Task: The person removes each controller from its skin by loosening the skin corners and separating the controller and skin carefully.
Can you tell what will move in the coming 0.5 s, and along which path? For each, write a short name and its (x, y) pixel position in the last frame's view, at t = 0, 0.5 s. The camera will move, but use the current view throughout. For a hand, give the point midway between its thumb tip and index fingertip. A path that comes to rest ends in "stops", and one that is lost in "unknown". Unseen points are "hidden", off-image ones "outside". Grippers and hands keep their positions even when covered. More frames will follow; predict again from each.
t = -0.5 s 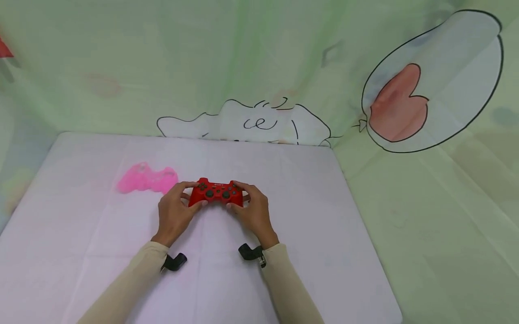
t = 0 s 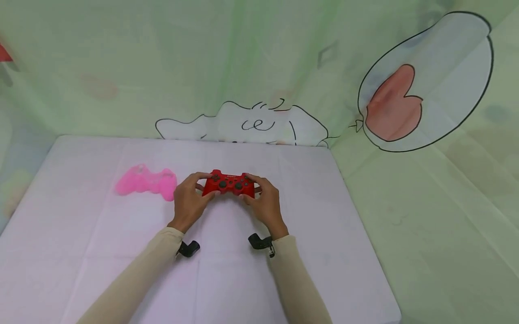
red game controller: (230, 184) (240, 178)
left hand: (228, 183) (239, 177)
right hand: (255, 184) (264, 180)

